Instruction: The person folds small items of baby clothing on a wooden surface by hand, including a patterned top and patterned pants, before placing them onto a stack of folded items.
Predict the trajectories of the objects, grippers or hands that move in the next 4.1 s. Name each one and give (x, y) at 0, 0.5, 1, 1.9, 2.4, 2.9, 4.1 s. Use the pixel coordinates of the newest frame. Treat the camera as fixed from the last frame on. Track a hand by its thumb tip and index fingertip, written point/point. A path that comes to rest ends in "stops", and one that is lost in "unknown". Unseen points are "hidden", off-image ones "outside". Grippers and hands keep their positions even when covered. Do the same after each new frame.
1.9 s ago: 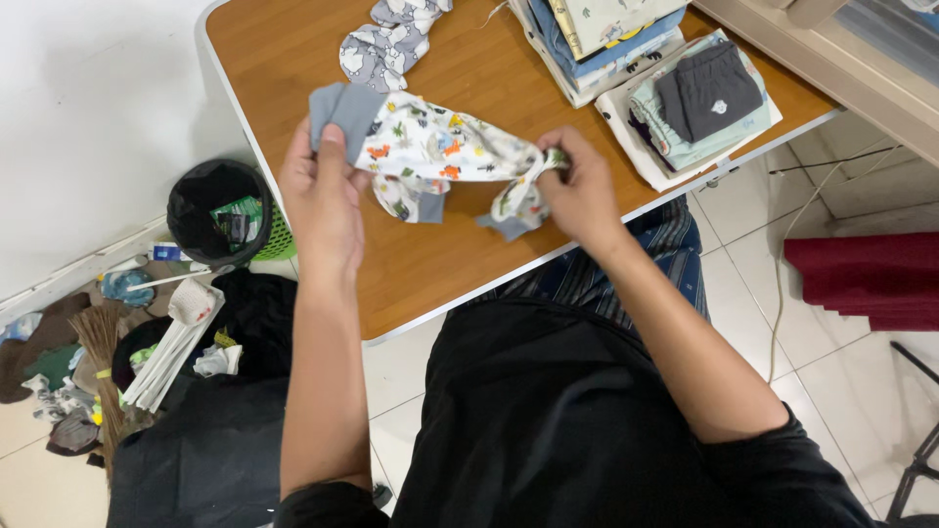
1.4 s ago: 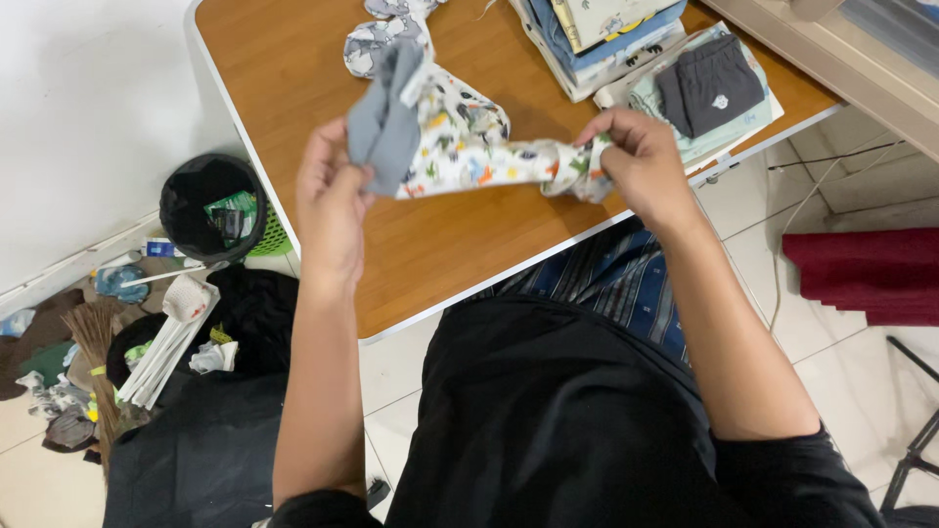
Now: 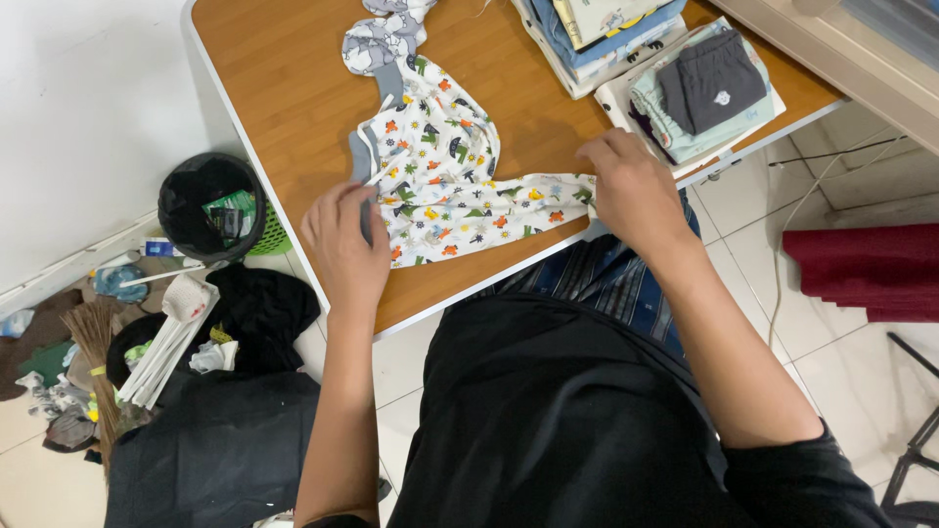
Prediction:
white patterned baby pants with grey waistband and cuffs: (448, 183) (448, 181) (439, 195) (462, 234) (456, 241) (446, 232) (444, 229)
left hand: (374, 210)/(369, 194) (380, 267)/(385, 232) (344, 228)/(342, 221) (358, 256)/(350, 229) (338, 206)/(308, 180) (328, 219)/(330, 185) (353, 196)/(355, 162)
right hand: (602, 166)/(582, 153) (574, 239)/(568, 193) (600, 179)/(579, 171) (558, 226)/(540, 216) (600, 119)/(577, 126) (592, 141)/(610, 122) (566, 192)/(563, 173)

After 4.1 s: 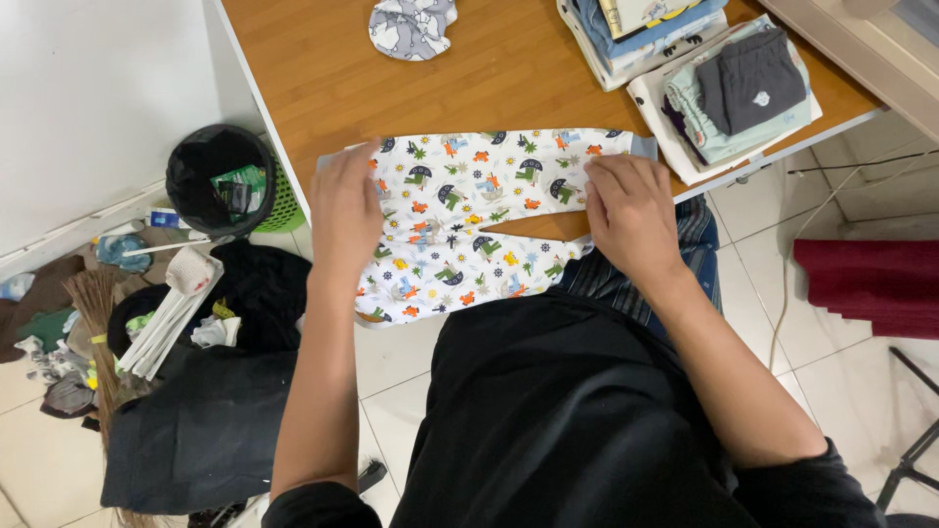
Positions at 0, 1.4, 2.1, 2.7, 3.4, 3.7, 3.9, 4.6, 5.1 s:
white patterned baby pants with grey waistband and cuffs: (462, 220) (464, 225) (515, 228) (517, 233) (511, 219) (495, 212) (472, 204) (468, 202) (476, 198)
left hand: (368, 180)/(373, 145) (412, 178)/(406, 158) (444, 246)/(426, 222) (445, 259)/(427, 246) (417, 233)/(401, 229) (384, 226)/(358, 215) (366, 236)/(332, 214) (407, 168)/(419, 128) (397, 187)/(369, 143)
right hand: (592, 189)/(590, 169) (479, 196)/(470, 140) (553, 205)/(542, 187) (552, 206)/(557, 191) (525, 155)/(537, 118) (455, 114)/(462, 76) (406, 123)/(402, 95) (498, 177)/(491, 153) (540, 177)/(557, 131)

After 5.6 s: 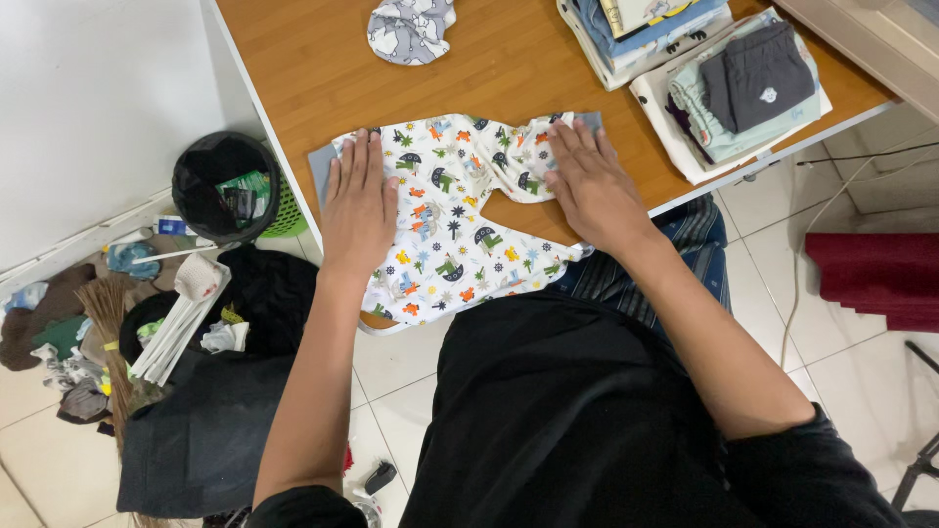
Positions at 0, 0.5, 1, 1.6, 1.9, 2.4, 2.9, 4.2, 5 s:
left hand: (391, 180)/(372, 137) (395, 181)/(380, 143) (430, 188)/(403, 132) (410, 178)/(395, 133) (427, 181)/(420, 135) (410, 181)/(393, 132) (403, 183)/(394, 133) (497, 158)/(496, 114) (402, 170)/(388, 125)
right hand: (550, 177)/(555, 131) (546, 154)/(550, 115) (490, 168)/(500, 113) (526, 161)/(540, 106) (434, 181)/(433, 133) (534, 155)/(558, 100) (414, 190)/(418, 138) (544, 156)/(561, 99) (422, 187)/(424, 137)

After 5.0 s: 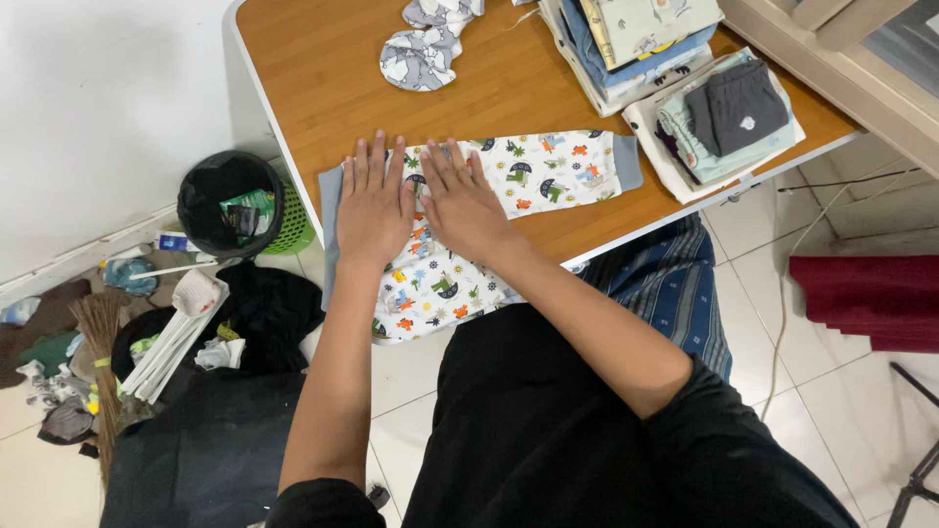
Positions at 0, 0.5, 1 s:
left hand: (409, 182)/(397, 139) (412, 184)/(400, 139) (498, 177)/(484, 133)
right hand: (427, 198)/(431, 151) (532, 182)/(557, 130) (538, 177)/(564, 127)

